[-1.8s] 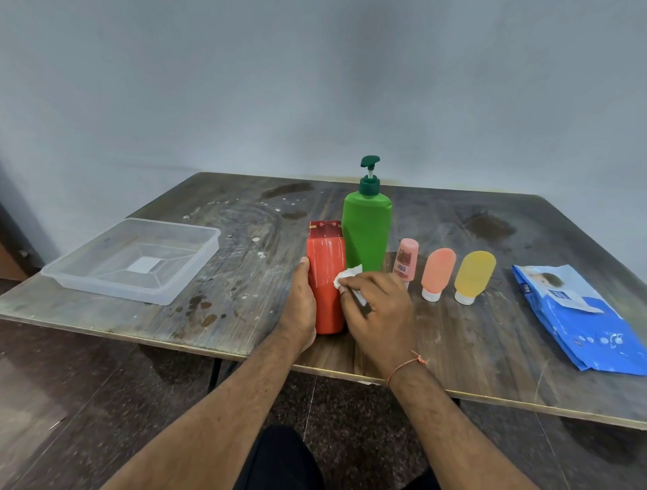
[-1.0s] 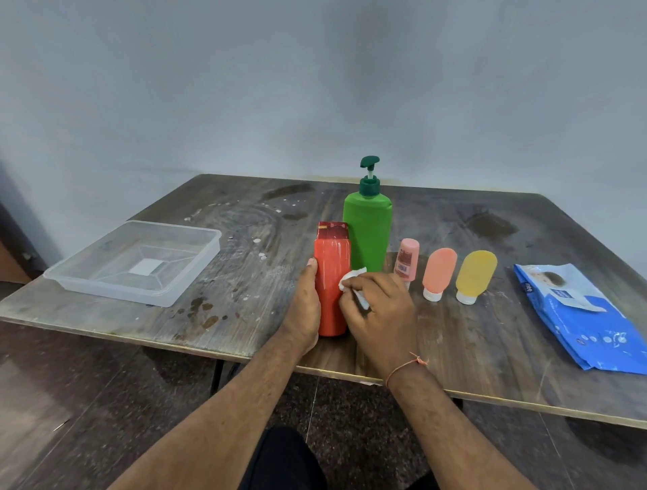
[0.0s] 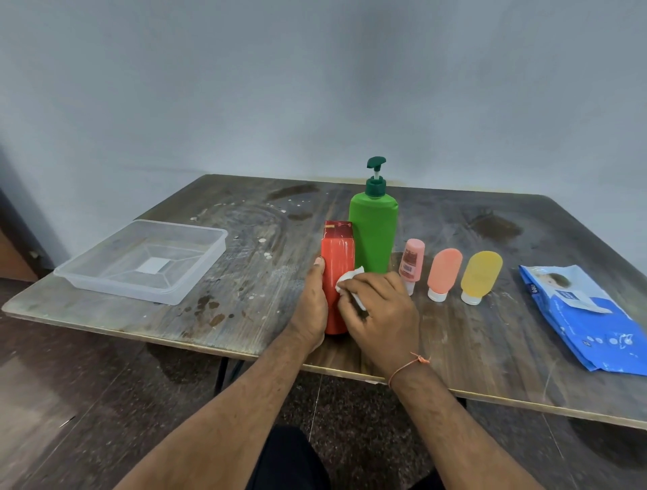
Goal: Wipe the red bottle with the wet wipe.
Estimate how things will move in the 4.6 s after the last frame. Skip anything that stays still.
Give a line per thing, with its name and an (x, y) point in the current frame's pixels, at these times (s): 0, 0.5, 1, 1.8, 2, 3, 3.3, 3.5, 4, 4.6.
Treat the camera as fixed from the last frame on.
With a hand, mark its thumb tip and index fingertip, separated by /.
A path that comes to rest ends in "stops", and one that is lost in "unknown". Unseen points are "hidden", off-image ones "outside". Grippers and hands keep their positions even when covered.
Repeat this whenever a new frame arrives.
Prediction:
white wet wipe: (349, 279) (339, 281) (347, 276) (341, 262) (339, 270) (341, 265) (347, 264) (345, 274) (360, 261) (363, 260)
right hand: (350, 286)/(346, 282) (340, 294)/(334, 289) (347, 284)/(344, 283) (342, 270)/(339, 268) (340, 280)/(336, 280) (342, 276)/(338, 270) (348, 271)/(345, 268) (347, 279)/(344, 278) (361, 271)/(359, 266) (367, 273)/(365, 268)

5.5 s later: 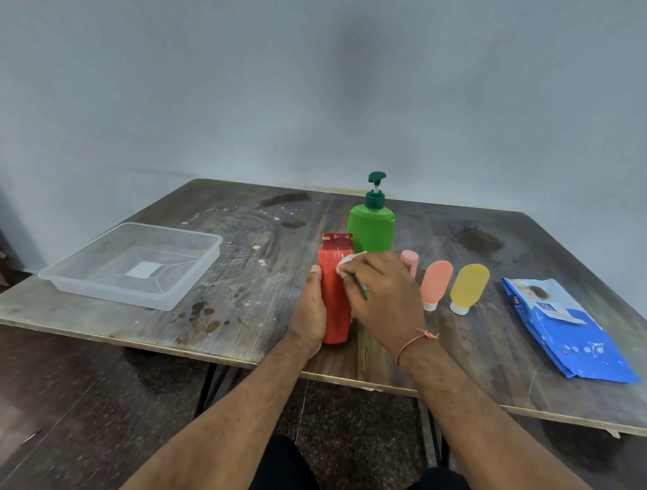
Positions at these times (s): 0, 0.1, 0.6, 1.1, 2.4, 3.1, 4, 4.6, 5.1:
white wet wipe: (347, 262) (340, 274) (347, 265) (335, 259) (326, 258) (336, 249) (344, 250) (358, 263) (362, 259)
left hand: (314, 268)/(355, 274) (315, 270)/(350, 273) (315, 270)/(349, 272) (313, 272)/(346, 272) (316, 268)/(346, 267) (314, 264)/(354, 270) (315, 264)/(353, 272) (314, 268)/(357, 284) (316, 266)/(352, 286)
right hand: (349, 271)/(347, 269) (345, 281)/(342, 281) (349, 272)/(347, 272) (337, 269)/(334, 269) (328, 267)/(328, 269) (338, 260)/(336, 258) (346, 264)/(342, 260) (359, 273)/(354, 270) (366, 270)/(360, 266)

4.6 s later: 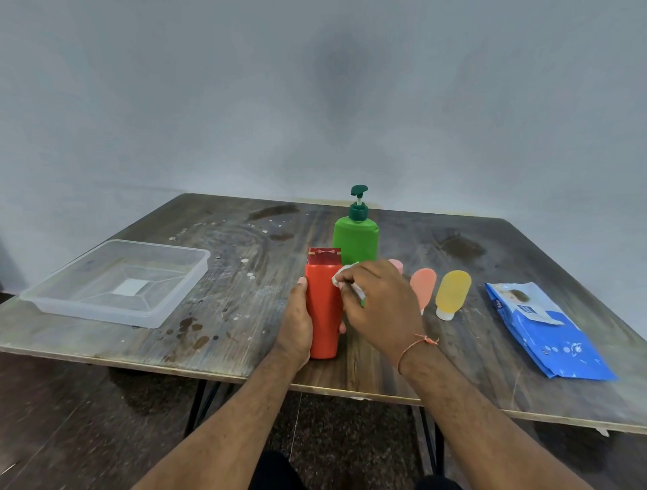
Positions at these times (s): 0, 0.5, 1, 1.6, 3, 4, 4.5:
red bottle: (323, 303) (324, 303) (324, 302) (323, 301) (329, 295) (324, 288) (334, 285)
white wet wipe: (344, 274) (348, 270) (336, 292) (335, 308) (325, 317) (325, 261) (345, 249)
left hand: (302, 280)/(344, 294) (304, 278)/(339, 297) (300, 280)/(336, 290) (299, 278)/(330, 294) (309, 283)/(340, 303) (324, 282)/(333, 271) (354, 296)/(338, 272)
right hand: (345, 284)/(340, 281) (352, 280)/(346, 277) (342, 299)/(337, 297) (338, 319)/(334, 317) (329, 338)/(320, 332) (329, 280)/(324, 273) (351, 253)/(348, 247)

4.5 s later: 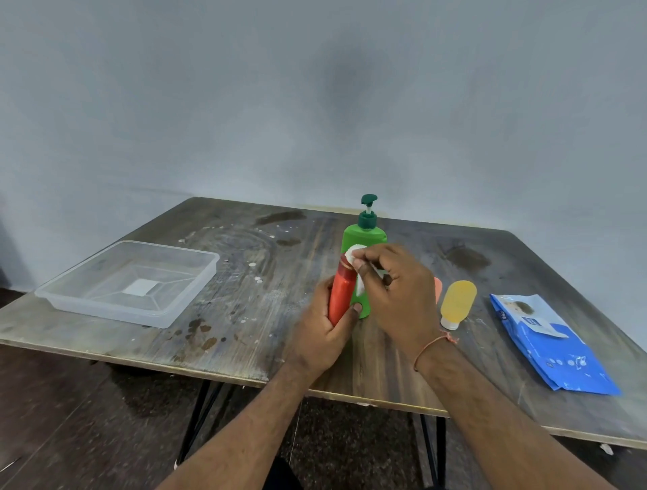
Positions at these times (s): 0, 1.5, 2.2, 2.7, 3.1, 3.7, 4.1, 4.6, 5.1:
red bottle: (342, 291) (347, 295) (354, 306) (344, 309) (341, 301) (336, 295) (329, 295) (335, 307) (323, 299)
white wet wipe: (355, 256) (375, 283) (383, 278) (351, 277) (338, 308) (329, 301) (327, 329) (351, 262) (329, 347)
left hand: (361, 302)/(346, 278) (354, 304)/(348, 281) (373, 315)/(355, 281) (332, 297)/(347, 278) (319, 283)/(343, 288) (310, 283)/(343, 286) (295, 283)/(339, 286) (309, 280)/(342, 283) (304, 281)/(333, 294)
right hand: (361, 260)/(357, 254) (350, 281)/(364, 268) (372, 274)/(381, 264) (360, 298)/(348, 282) (350, 326)/(333, 317) (335, 322)/(323, 313) (333, 345)/(322, 340) (361, 278)/(350, 268) (335, 362)/(323, 354)

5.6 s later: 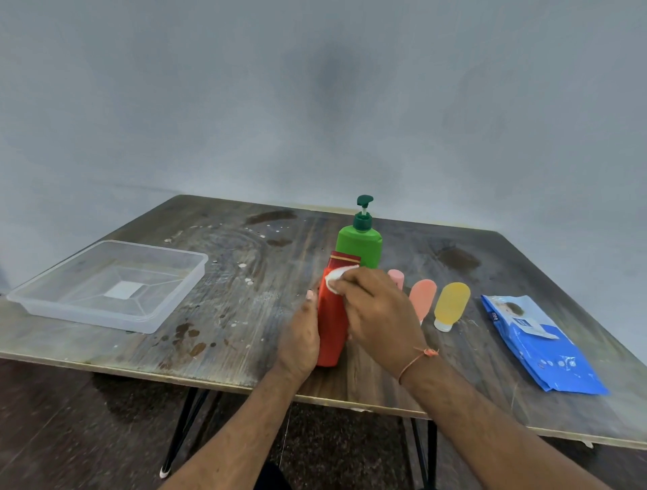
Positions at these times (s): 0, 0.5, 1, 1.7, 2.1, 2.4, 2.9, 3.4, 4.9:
red bottle: (333, 311) (347, 320) (352, 318) (335, 312) (332, 304) (336, 314) (334, 306) (327, 304) (328, 308)
white wet wipe: (338, 278) (358, 271) (360, 271) (354, 281) (324, 324) (338, 284) (322, 339) (331, 322) (464, 365)
left hand: (313, 286)/(341, 293) (339, 300)/(357, 290) (340, 304)/(350, 293) (319, 294)/(340, 296) (307, 289)/(340, 290) (317, 291)/(342, 298) (309, 287)/(346, 303) (318, 287)/(339, 299) (325, 307)/(333, 291)
right hand: (347, 292)/(336, 283) (346, 268)/(336, 268) (354, 250)/(354, 272) (360, 279)/(365, 265) (331, 329)/(324, 323) (350, 281)/(345, 272) (330, 344)/(323, 345) (342, 318)/(338, 313) (470, 362)/(464, 335)

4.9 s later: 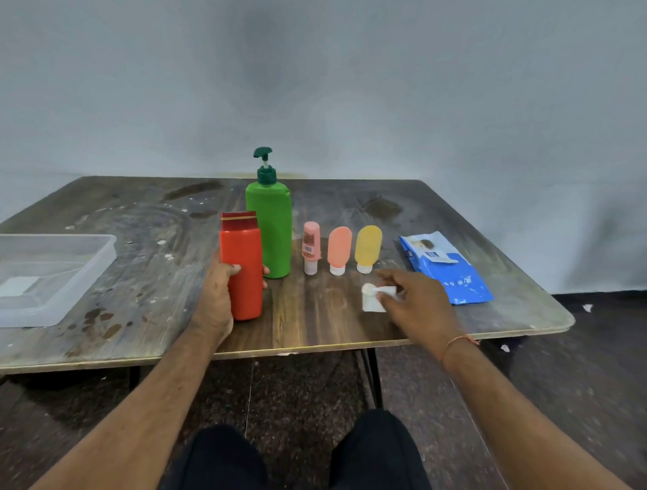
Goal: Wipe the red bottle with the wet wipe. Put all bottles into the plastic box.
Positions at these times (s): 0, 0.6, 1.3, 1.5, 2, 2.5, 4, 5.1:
red bottle: (242, 266) (244, 267) (226, 264) (213, 253) (211, 240) stops
white wet wipe: (376, 297) (395, 300) (416, 303) stops
left hand: (241, 266)/(250, 251) (241, 267)/(250, 250) (216, 298)/(215, 267) (206, 285)/(203, 258) (203, 271)/(199, 250) (196, 282)/(189, 263) (282, 303)/(278, 275) (197, 203)/(202, 194)
right hand: (381, 294)/(376, 272) (367, 295)/(368, 267) (227, 307)/(233, 280) (217, 292)/(220, 266) (217, 277)/(221, 254) (237, 297)/(245, 263) (297, 298)/(302, 271) (268, 208)/(274, 198)

